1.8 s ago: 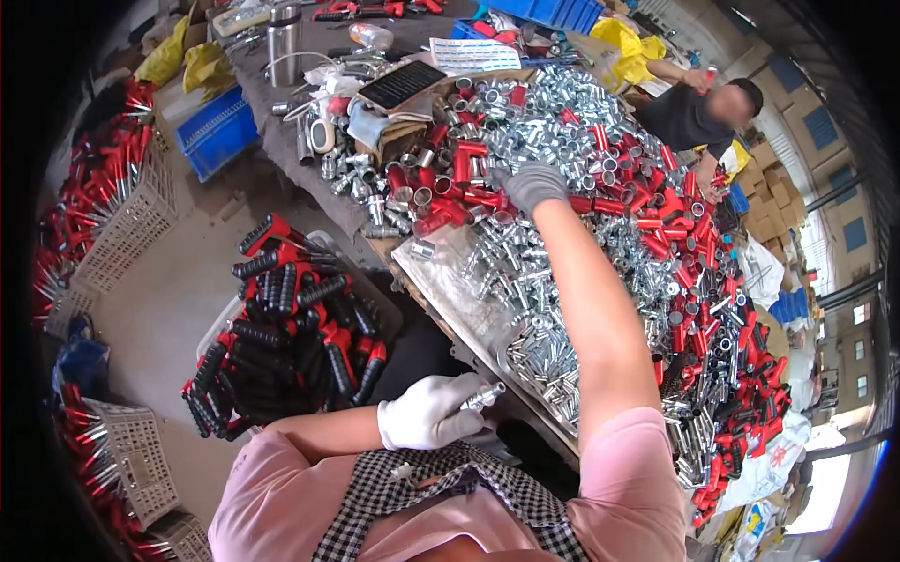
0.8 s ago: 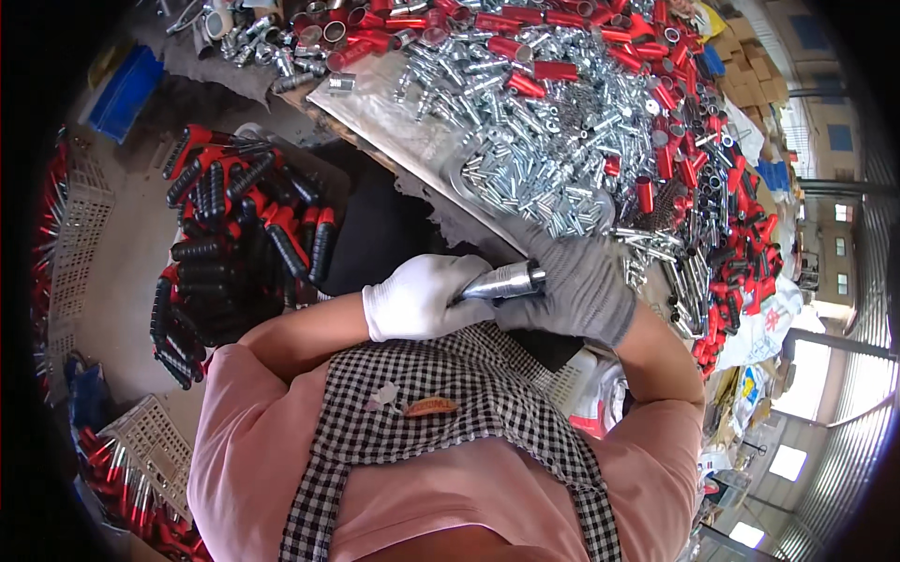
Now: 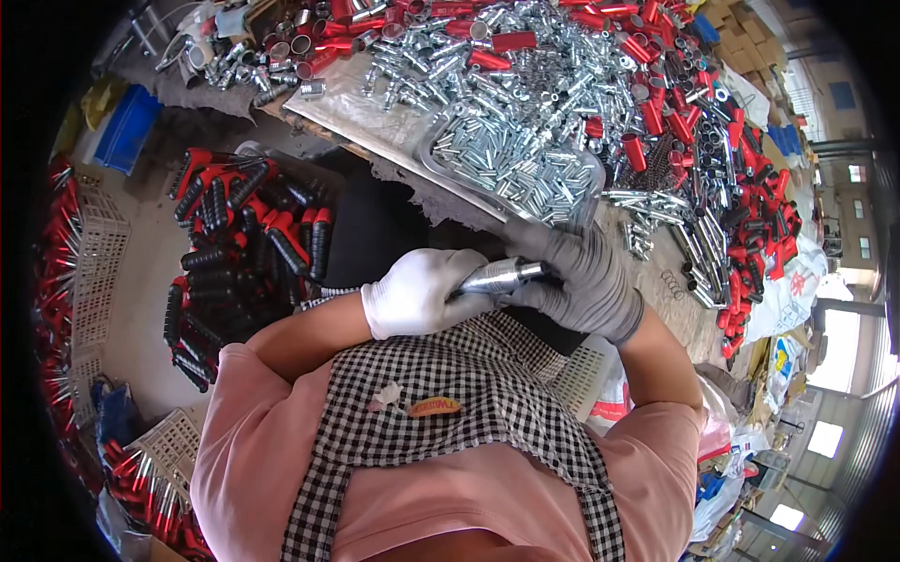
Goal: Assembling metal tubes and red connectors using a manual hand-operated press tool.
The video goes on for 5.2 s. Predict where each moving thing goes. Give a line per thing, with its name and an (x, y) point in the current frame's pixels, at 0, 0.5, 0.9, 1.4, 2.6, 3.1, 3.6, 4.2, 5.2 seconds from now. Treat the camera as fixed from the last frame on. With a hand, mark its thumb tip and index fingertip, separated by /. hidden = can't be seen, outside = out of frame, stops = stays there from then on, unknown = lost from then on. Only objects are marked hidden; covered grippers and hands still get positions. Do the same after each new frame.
red-handled tool with steel barrel: (461, 287) (464, 294) (463, 293) (447, 246) hidden hidden hidden (485, 271) (203, 202)
short silver sleeve cap: (498, 277) (498, 284) (499, 287) (352, 165) hidden hidden hidden (411, 218) hidden
left hand: (486, 306)/(481, 276) (482, 311)/(483, 281) (478, 311)/(481, 281) (394, 174)/(418, 189) (490, 261)/(506, 271) (482, 289)/(484, 280) (491, 309)/(477, 303) (386, 180)/(409, 192) (212, 208)/(219, 194)
right hand: (521, 287)/(519, 221) (504, 301)/(525, 278) (506, 312)/(509, 265) (492, 330)/(499, 259) (489, 263)/(488, 250) (497, 241)/(496, 226) (509, 285)/(499, 261) (519, 323)/(500, 277) (425, 306)/(417, 264)

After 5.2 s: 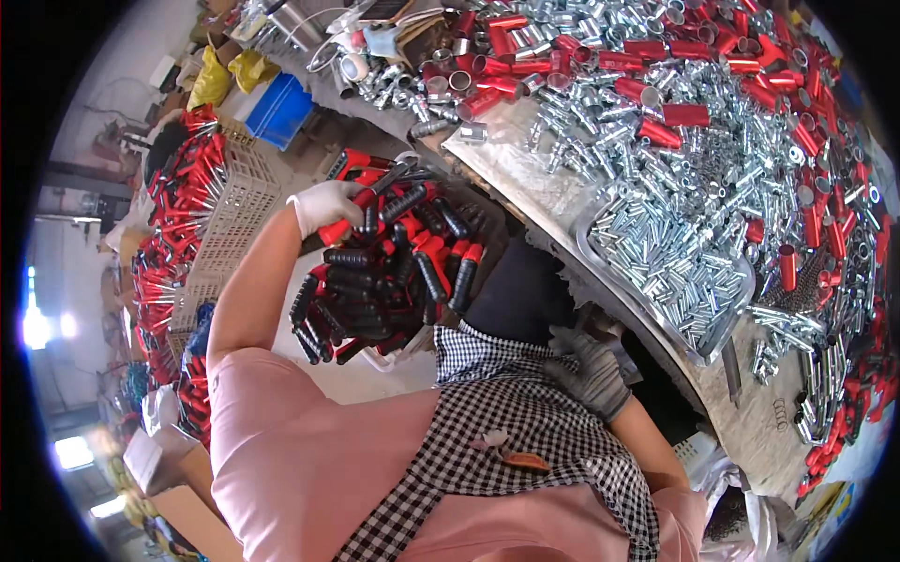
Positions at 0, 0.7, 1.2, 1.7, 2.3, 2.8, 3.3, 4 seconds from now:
steel piston rod: hidden hidden hidden hidden (752, 348) (737, 373) (714, 350) (753, 344)
left hand: (362, 220)/(372, 206) (399, 170)/(390, 166) (412, 177)/(401, 162) (644, 377)/(647, 358) (684, 326)/(687, 313) (836, 201)/(820, 185) (811, 188)/(810, 189) (826, 302)/(825, 286)
right hand: (545, 370)/(551, 328) (554, 370)/(565, 336) (667, 379)/(680, 361) (825, 343)/(823, 330) (762, 354)/(737, 337) (740, 383)/(739, 362) (711, 357)/(722, 339) (738, 356)/(759, 334)

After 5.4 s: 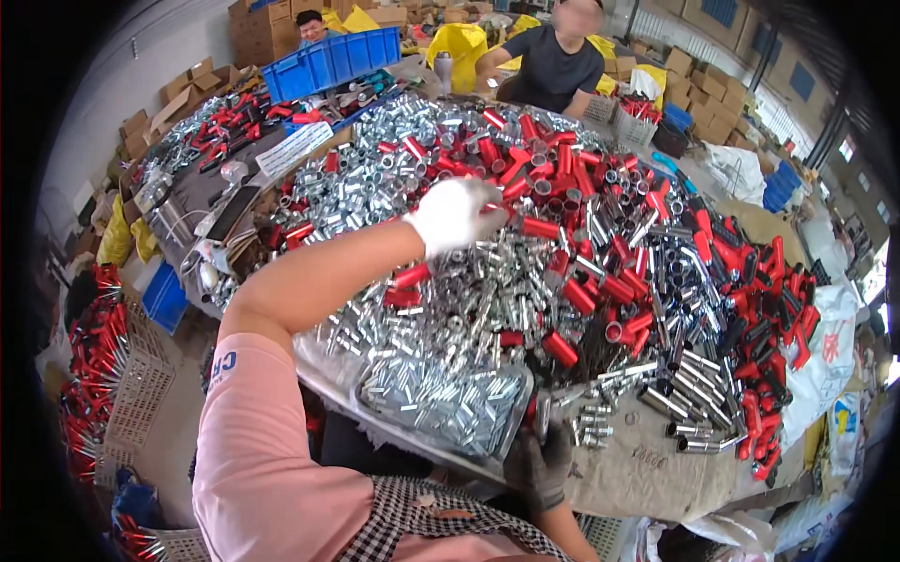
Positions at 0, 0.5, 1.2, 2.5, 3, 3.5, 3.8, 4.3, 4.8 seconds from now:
steel piston rod: (543, 416) (560, 421) (558, 421) hidden hidden hidden hidden (558, 421) (567, 423)
slim silver tube: hidden hidden hidden hidden hidden hidden hidden (490, 202) (420, 151)
left hand: (501, 219)/(493, 209) (523, 142)/(508, 136) (502, 161)/(506, 152) (569, 109)/(545, 95) (557, 138)/(541, 133) (531, 157)/(532, 150) (508, 162)/(512, 162) (475, 210)/(489, 199) (409, 159)/(421, 159)
right hand: (524, 437)/(539, 424) (542, 437)/(546, 431) (537, 434)/(544, 429) (512, 457)/(523, 441) unknown

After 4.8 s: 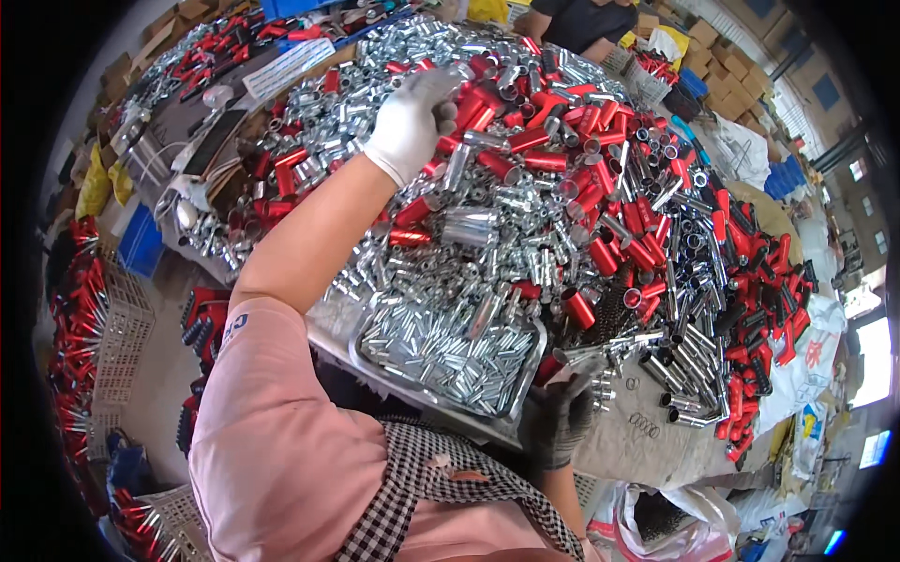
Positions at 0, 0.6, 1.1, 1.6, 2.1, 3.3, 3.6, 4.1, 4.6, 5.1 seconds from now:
steel piston rod: (577, 385) (480, 422) (488, 443) (454, 465) (481, 473) (517, 468) (527, 467) (543, 448) (581, 427) (581, 432)
slim silver tube: (453, 76) (429, 388) (413, 405) (433, 457) (456, 444) (496, 441) (508, 443) (533, 440) (579, 405) (580, 405)
small silver nozzle fitting: hidden hidden hidden hidden hidden (443, 389) (478, 429) (513, 422) (575, 385) (577, 385)
left hand: (439, 83)/(452, 85) (412, 379)/(428, 349) (397, 395)/(405, 358) (437, 480)/(441, 460) (438, 275)/(428, 281) (427, 385)/(430, 381) (461, 418)/(457, 406) (513, 450)/(541, 430) (618, 241)/(627, 219) (635, 230)/(636, 229)
right hand: (556, 393)/(572, 373) (479, 443)/(491, 423) (480, 465)/(488, 444) (431, 485)/(450, 431) (472, 486)/(476, 455) (506, 467)/(516, 454) (509, 470)/(521, 451) (520, 454)/(542, 423) (571, 427)/(577, 414) (575, 430)/(580, 412)

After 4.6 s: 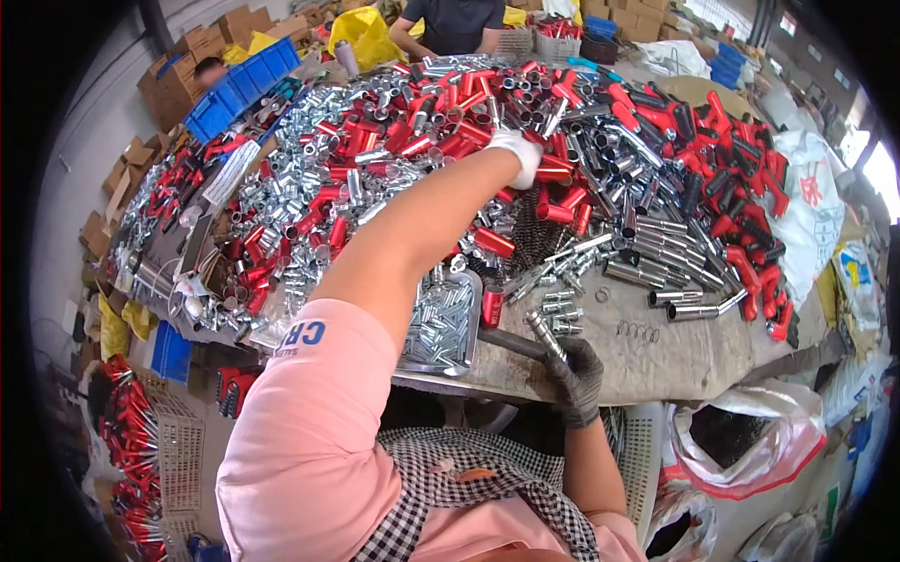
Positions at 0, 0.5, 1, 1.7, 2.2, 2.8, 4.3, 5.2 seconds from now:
steel piston rod: (561, 357) (557, 359) (482, 405) (459, 427) (490, 405) (496, 418) hidden hidden
wide slotted steel barrel: hidden (479, 157) (424, 371) (426, 417) (457, 385) (461, 394) (520, 380) (421, 416)
red metal sleeve: (491, 309) (491, 309) (491, 309) (491, 309) (491, 309) (491, 309) (506, 291) (408, 374)
left hand: (524, 178)/(527, 157) (486, 150)/(495, 150) (401, 370)/(397, 358) (408, 396)/(415, 408) (450, 306)/(447, 294) (413, 326)/(417, 317) (503, 301)/(492, 269) (387, 381)/(400, 348)
right hand: (546, 359)/(553, 346) (545, 358)/(551, 341) (464, 409)/(472, 391) (430, 445)/(438, 399) (466, 411)/(473, 384) (470, 422)/(481, 391) (524, 430)/(529, 397) (427, 442)/(419, 418)

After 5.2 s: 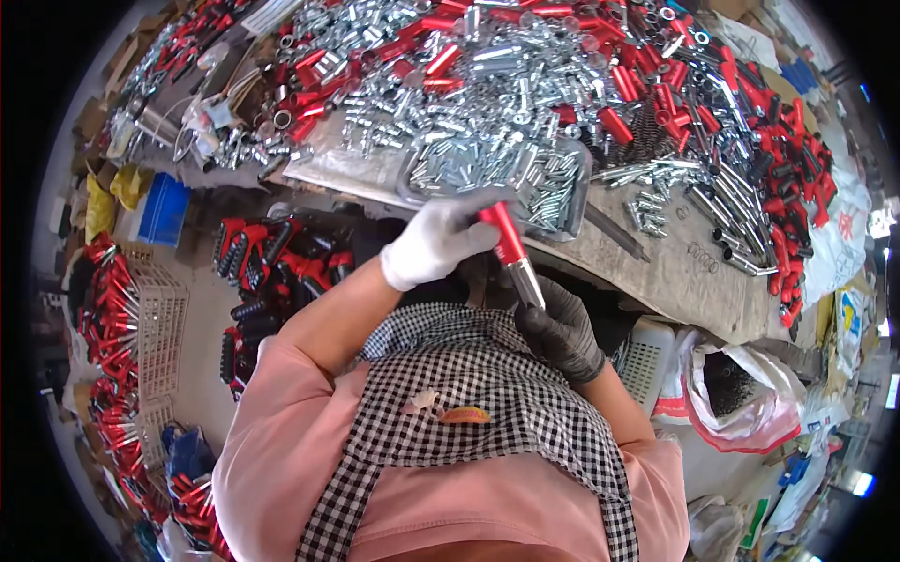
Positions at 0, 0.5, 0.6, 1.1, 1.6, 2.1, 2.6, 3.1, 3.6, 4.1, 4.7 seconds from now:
wide slotted steel barrel: (525, 281) (463, 300) (460, 308) (472, 329) hidden hidden hidden hidden (417, 326) (400, 207) hidden
red metal sleeve: (502, 233) (465, 235) (466, 244) (509, 264) (513, 259) (521, 233) (508, 234) (522, 247) (500, 332) (512, 270) (503, 296)
dark coil spring: hidden hidden hidden (649, 130) (555, 255) (559, 226) (550, 215) (572, 243) hidden hidden hidden
red and black pistol grip: hidden hidden hidden hidden hidden hidden (757, 147) (668, 243) (580, 313) (565, 328) (564, 315)
left hand: (497, 233)/(512, 200) (472, 191)/(497, 212) (485, 215)/(504, 229) (520, 297)/(520, 298) (516, 278)/(518, 254) (540, 252)/(527, 231) (539, 249)/(524, 230) (503, 250)/(501, 231) (469, 357)/(465, 342) (480, 246)/(474, 239) (477, 312)/(468, 295)
right hand: (533, 312)/(509, 285) (501, 311)/(487, 250) (573, 219)/(602, 190) (648, 159)/(657, 163) (552, 268)/(543, 238) (698, 162)/(726, 144) (738, 144)/(745, 151) (665, 256)/(645, 222) (575, 338)/(550, 327) (560, 294)/(527, 286) (554, 326)/(536, 298)

